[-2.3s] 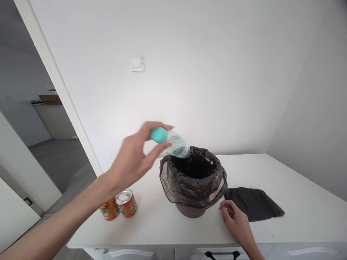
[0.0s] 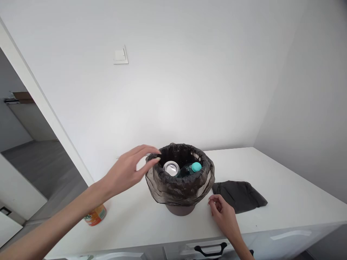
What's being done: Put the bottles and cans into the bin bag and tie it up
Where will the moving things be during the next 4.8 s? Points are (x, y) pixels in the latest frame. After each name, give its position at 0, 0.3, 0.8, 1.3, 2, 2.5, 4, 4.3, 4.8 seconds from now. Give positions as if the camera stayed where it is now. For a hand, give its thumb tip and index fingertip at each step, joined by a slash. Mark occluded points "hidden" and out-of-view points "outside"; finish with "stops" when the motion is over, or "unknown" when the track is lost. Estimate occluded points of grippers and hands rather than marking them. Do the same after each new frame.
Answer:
orange drink can: (95, 214) (95, 214) (93, 213) (100, 191) (182, 159) (165, 178) stops
black bin bag: (181, 179) (181, 179) (181, 179) (181, 179) (181, 179) (178, 176) (178, 191) (184, 183) (183, 180)
right hand: (210, 200)/(210, 203) (209, 201)/(209, 204) (207, 206)/(212, 212) (209, 205)/(210, 205) (211, 200)/(210, 200) (211, 198)/(210, 199) (205, 163)/(202, 166) (211, 153)/(218, 147) (235, 146)/(245, 142)

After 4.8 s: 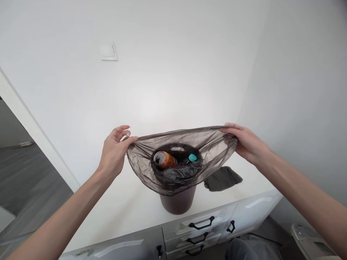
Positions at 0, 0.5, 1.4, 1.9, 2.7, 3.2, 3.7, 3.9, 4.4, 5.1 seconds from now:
black bin bag: (179, 162) (182, 171) (178, 157) (177, 162) (181, 159) (178, 153) (178, 156) (177, 154) (178, 152) (177, 168)
mauve plastic waste bin: (177, 188) (177, 188) (177, 188) (177, 188) (177, 188) (177, 188) (178, 188) (178, 188) (175, 197) (172, 209)
left hand: (141, 137)/(131, 128) (141, 161)/(139, 160) (121, 142)/(115, 140) (143, 161)/(156, 155) (152, 142)/(163, 142) (144, 134)/(147, 133) (144, 129)/(143, 132) (143, 127)/(142, 130) (144, 118)/(143, 119) (148, 126)/(146, 128)
right hand: (217, 131)/(224, 128) (229, 165)/(226, 157) (238, 140)/(237, 140) (215, 170)/(214, 162) (208, 149)/(200, 147) (204, 121)/(201, 121) (199, 111)/(198, 118) (197, 106)/(196, 114) (200, 97)/(197, 109) (186, 144)/(183, 152)

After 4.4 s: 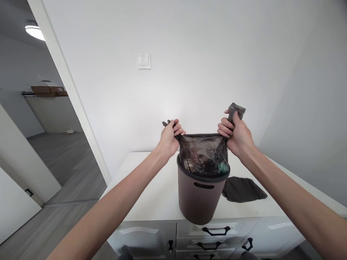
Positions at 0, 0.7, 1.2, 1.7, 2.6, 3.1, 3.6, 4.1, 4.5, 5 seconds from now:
black bin bag: (203, 152) (201, 167) (193, 158) (194, 150) (182, 113) (155, 200) (158, 230) (172, 223) (182, 232) (187, 231)
mauve plastic waste bin: (201, 191) (200, 198) (195, 169) stops
left hand: (176, 119)/(176, 121) (178, 126)/(178, 128) (177, 125)/(179, 128) (173, 118)/(176, 120) (120, 27)/(118, 15) (144, 115)/(137, 126) (169, 176)/(166, 179) (171, 202)/(157, 175) (180, 202)/(168, 176) (181, 193)/(182, 203)
right hand: (233, 105)/(228, 115) (214, 146)/(209, 153) (202, 141)/(201, 146) (210, 108)/(207, 118) (250, 12)/(238, 27) (169, 119)/(166, 126) (144, 194)/(151, 185) (165, 164)/(153, 189) (168, 168)/(159, 181) (194, 173)/(193, 201)

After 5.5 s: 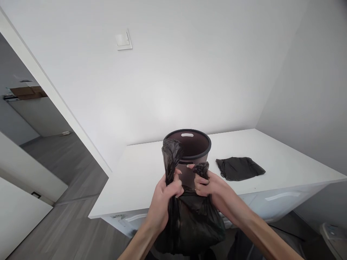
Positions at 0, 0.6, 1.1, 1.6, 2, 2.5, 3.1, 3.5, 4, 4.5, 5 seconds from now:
black bin bag: (192, 220) (196, 220) (204, 225) (202, 231) (201, 224) (197, 230) (192, 231) (189, 228) (152, 213) (160, 220) (146, 241)
left hand: (178, 177)/(180, 177) (188, 179)/(188, 179) (203, 204)/(208, 214) (196, 190)/(196, 211) (197, 186)/(198, 208) (190, 180)/(187, 200) (182, 184)/(189, 192) (169, 185)/(173, 201) (134, 162)/(136, 178) (139, 165)/(142, 179) (146, 174)/(148, 192)
right hand: (201, 184)/(194, 169) (200, 178)/(199, 190) (198, 193)/(191, 191) unknown

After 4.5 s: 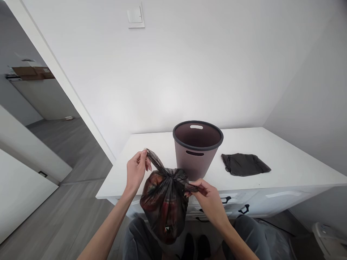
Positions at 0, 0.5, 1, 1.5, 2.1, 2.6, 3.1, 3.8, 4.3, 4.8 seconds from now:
black bin bag: (165, 204) (154, 221) (209, 163) (240, 130) (229, 139) (232, 143) stops
spare black bin bag: (245, 164) (245, 164) (245, 164) (245, 164) (245, 164) (241, 164) (229, 177) (197, 212) (195, 220) (208, 221)
left hand: (148, 151)/(150, 165) (158, 159)/(160, 176) (134, 158)/(145, 165) (154, 168)/(155, 173) (154, 167)/(155, 175) (155, 168)/(156, 176) (159, 182)/(162, 188) (177, 214)/(178, 212) (171, 219)/(168, 197) (190, 209)/(183, 219)
right hand: (188, 186)/(187, 188) (169, 197)/(163, 199) unknown

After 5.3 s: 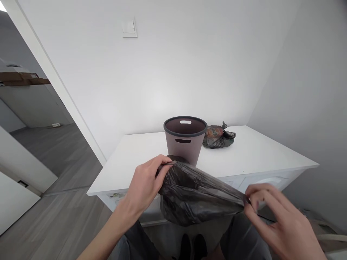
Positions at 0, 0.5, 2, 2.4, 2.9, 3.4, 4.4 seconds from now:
spare black bin bag: (198, 194) (221, 197) (188, 186) (189, 179) (206, 173) (205, 115) (185, 32)
left hand: (169, 162)/(173, 164) (212, 158)/(223, 162) (182, 192)/(186, 193) (184, 194)/(188, 182) (177, 171)/(170, 172) (163, 137)/(168, 89) (175, 72)/outside
right hand: (248, 202)/(254, 210) (213, 203)/(196, 186) (192, 182)/(191, 191) (198, 179)/(193, 163) (218, 160)/(214, 123) (222, 126)/(241, 65) (199, 84)/(211, 85)

